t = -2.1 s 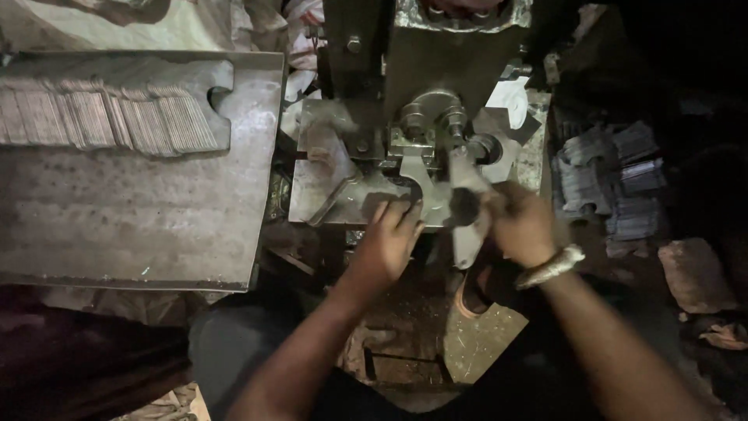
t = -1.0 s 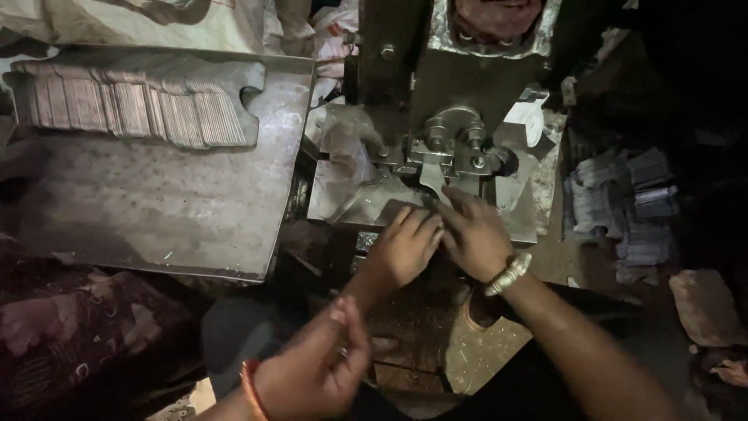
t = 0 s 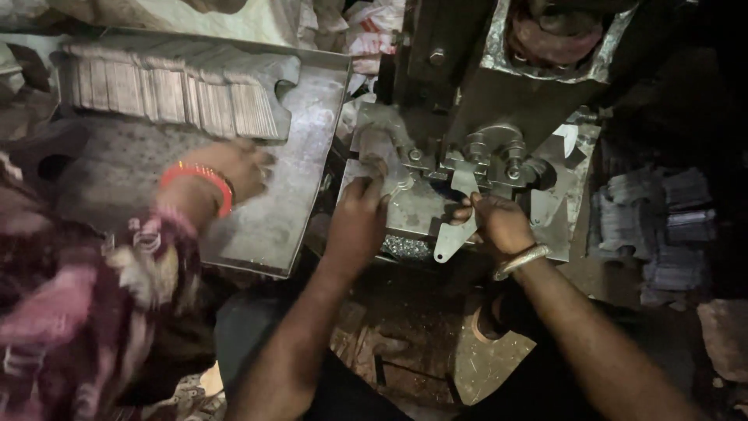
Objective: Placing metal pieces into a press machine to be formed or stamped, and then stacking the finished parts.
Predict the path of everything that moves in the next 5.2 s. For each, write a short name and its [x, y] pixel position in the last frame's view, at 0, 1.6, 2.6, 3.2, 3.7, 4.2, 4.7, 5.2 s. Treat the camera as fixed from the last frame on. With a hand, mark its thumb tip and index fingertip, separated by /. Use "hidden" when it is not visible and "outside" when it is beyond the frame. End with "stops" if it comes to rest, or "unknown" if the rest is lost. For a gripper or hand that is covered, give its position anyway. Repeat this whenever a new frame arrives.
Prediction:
flat notched metal plate: [382, 166] [471, 184] [489, 186] [477, 194] [478, 195] [453, 222] [576, 222] [564, 204]
flat notched metal plate: hidden [381, 175] [381, 175] [381, 175] [392, 193] [405, 213] [488, 220] [488, 218]
left hand: [384, 203]/[381, 175] [470, 255]/[470, 230] [387, 206]/[379, 182] [384, 209]/[377, 183] [301, 196]/[305, 185] [393, 240]/[402, 220] [483, 260]/[486, 234] [486, 259]/[487, 231]
right hand: [474, 195]/[463, 204] [517, 195]/[521, 169] [516, 153]/[516, 144] [486, 199]/[480, 166] [502, 171]/[501, 159] [479, 220]/[471, 208] [585, 209]/[584, 213] [580, 184]/[589, 176]

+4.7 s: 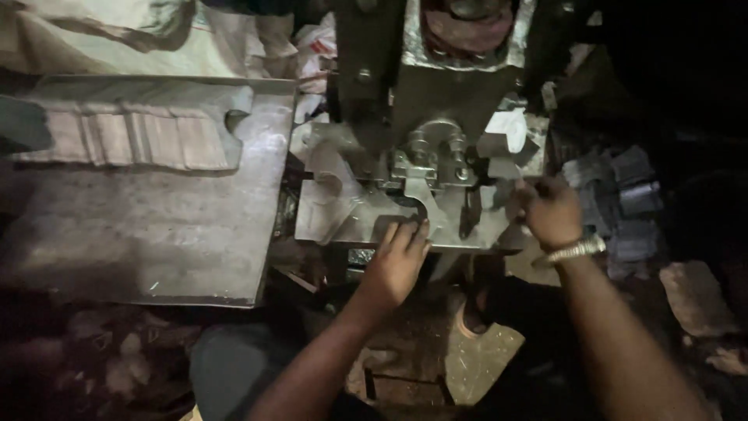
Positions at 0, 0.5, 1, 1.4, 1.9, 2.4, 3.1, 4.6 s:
flat notched metal plate: [510, 199] [494, 184] [494, 184] [494, 184] [494, 184] hidden hidden hidden
flat notched metal plate: [428, 210] [428, 208] [421, 208] [419, 215] [415, 213] [479, 211] [498, 185] [498, 185]
flat notched metal plate: [344, 187] [344, 187] [344, 187] [344, 187] [336, 187] [429, 210] [424, 206] [408, 232]
left hand: [428, 249]/[426, 224] [430, 248]/[426, 221] [423, 252]/[421, 225] [343, 219]/[331, 188] [338, 219]/[336, 190] [422, 252]/[421, 228] [424, 254]/[422, 224] [386, 239]/[382, 212]
right hand: [516, 185]/[518, 189] [507, 163]/[514, 153] [430, 242]/[423, 220] [430, 201]/[421, 212] [424, 195]/[416, 205] [488, 200]/[493, 193] [501, 160]/[513, 152] [433, 246]/[429, 245]

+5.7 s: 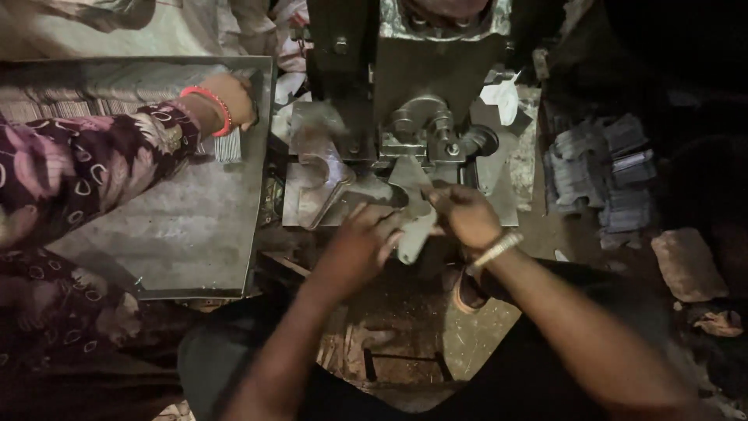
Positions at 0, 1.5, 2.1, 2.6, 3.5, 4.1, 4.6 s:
flat notched metal plate: [418, 206] [498, 166] [498, 166] [498, 166] hidden hidden hidden
flat notched metal plate: [372, 191] [401, 213] [415, 202] [411, 208] [500, 180] [500, 169] [500, 169]
flat notched metal plate: [332, 173] [332, 173] [332, 173] [367, 197] [423, 188] [405, 222] [414, 204]
left hand: [398, 240]/[405, 213] [379, 220]/[375, 201] [338, 199]/[331, 180] [392, 247]/[400, 219] [424, 231]/[422, 204] [395, 238]/[391, 200] [338, 207]/[324, 183]
right hand: [434, 194]/[428, 198] [429, 227]/[424, 224] [426, 180]/[416, 189] [424, 193]/[425, 196] [512, 157]/[517, 144] [426, 234]/[419, 232] [424, 184]/[416, 195]

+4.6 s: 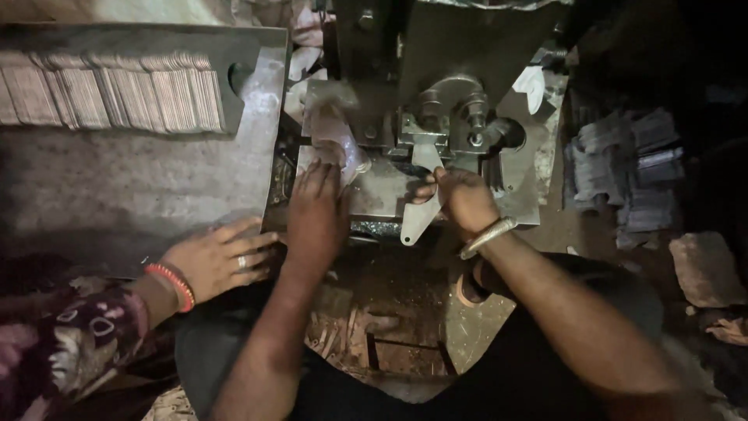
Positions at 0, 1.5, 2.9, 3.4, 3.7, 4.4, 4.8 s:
flat notched metal plate: [425, 192] [516, 172] [514, 153] [514, 153] [514, 153] hidden hidden
flat notched metal plate: [347, 156] [440, 182] [421, 187] [433, 191] [431, 190] [527, 175] [519, 154]
flat notched metal plate: hidden [345, 155] [345, 155] [377, 178] [384, 179] [432, 182] [432, 179]
left hand: [347, 192]/[334, 165] [436, 228]/[437, 197] [336, 183]/[329, 163] [412, 228]/[416, 201] [422, 227]/[421, 201] [432, 222]/[430, 196] [432, 223]/[429, 194]
right hand: [437, 171]/[428, 182] [535, 158]/[540, 144] [434, 164]/[422, 172] [462, 189]/[459, 189] [470, 193]/[465, 185] [541, 166]/[541, 160] [537, 130]/[550, 118]

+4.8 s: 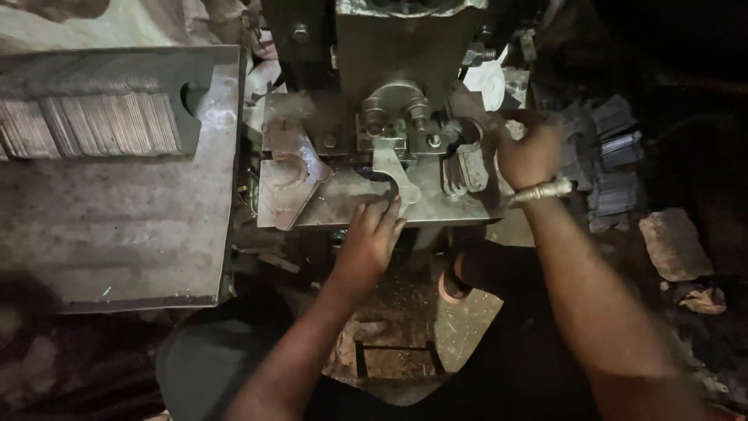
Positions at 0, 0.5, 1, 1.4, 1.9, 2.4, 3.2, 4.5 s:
flat notched metal plate: [401, 181] [389, 176] [402, 204] [393, 191] [388, 192] [489, 157] [474, 152] [474, 152]
flat notched metal plate: [310, 170] [310, 170] [310, 170] [310, 170] [340, 190] [397, 183] [390, 175] [388, 190]
flat notched metal plate: hidden hidden hidden hidden [300, 169] [300, 169] [300, 169] [340, 194]
left hand: [404, 225]/[398, 197] [397, 224]/[394, 201] [310, 203]/[297, 178] [308, 193]/[295, 173] [323, 219]/[324, 198] [399, 225]/[395, 198] [394, 227]/[390, 201] [327, 218]/[335, 196]
right hand: [497, 128]/[508, 116] [412, 216]/[397, 186] [407, 190]/[399, 198] [401, 167]/[392, 178] [399, 178]/[392, 184] [500, 141]/[499, 136] [407, 218]/[393, 189] [399, 174]/[391, 176]

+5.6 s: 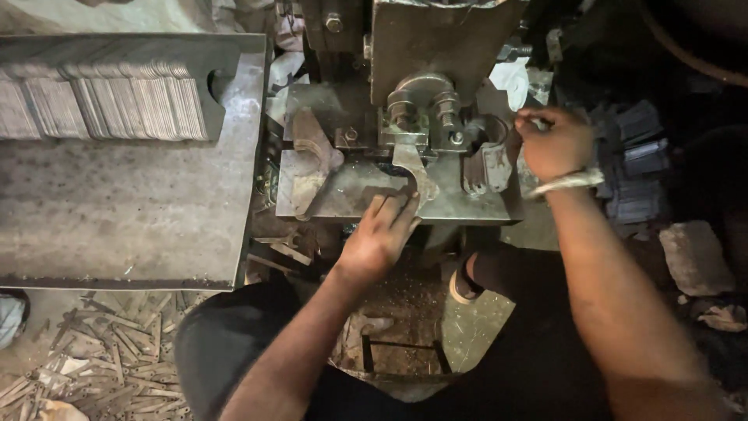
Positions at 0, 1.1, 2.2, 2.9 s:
flat notched metal plate: [418, 181] [421, 201] [482, 186] hidden
left hand: [417, 224]/[417, 196] [327, 202]/[323, 173] [384, 224]/[378, 219] [508, 157]/[494, 152]
right hand: [519, 121]/[525, 117] [426, 192]/[416, 195] [489, 172]/[489, 169] [495, 135]/[476, 150]

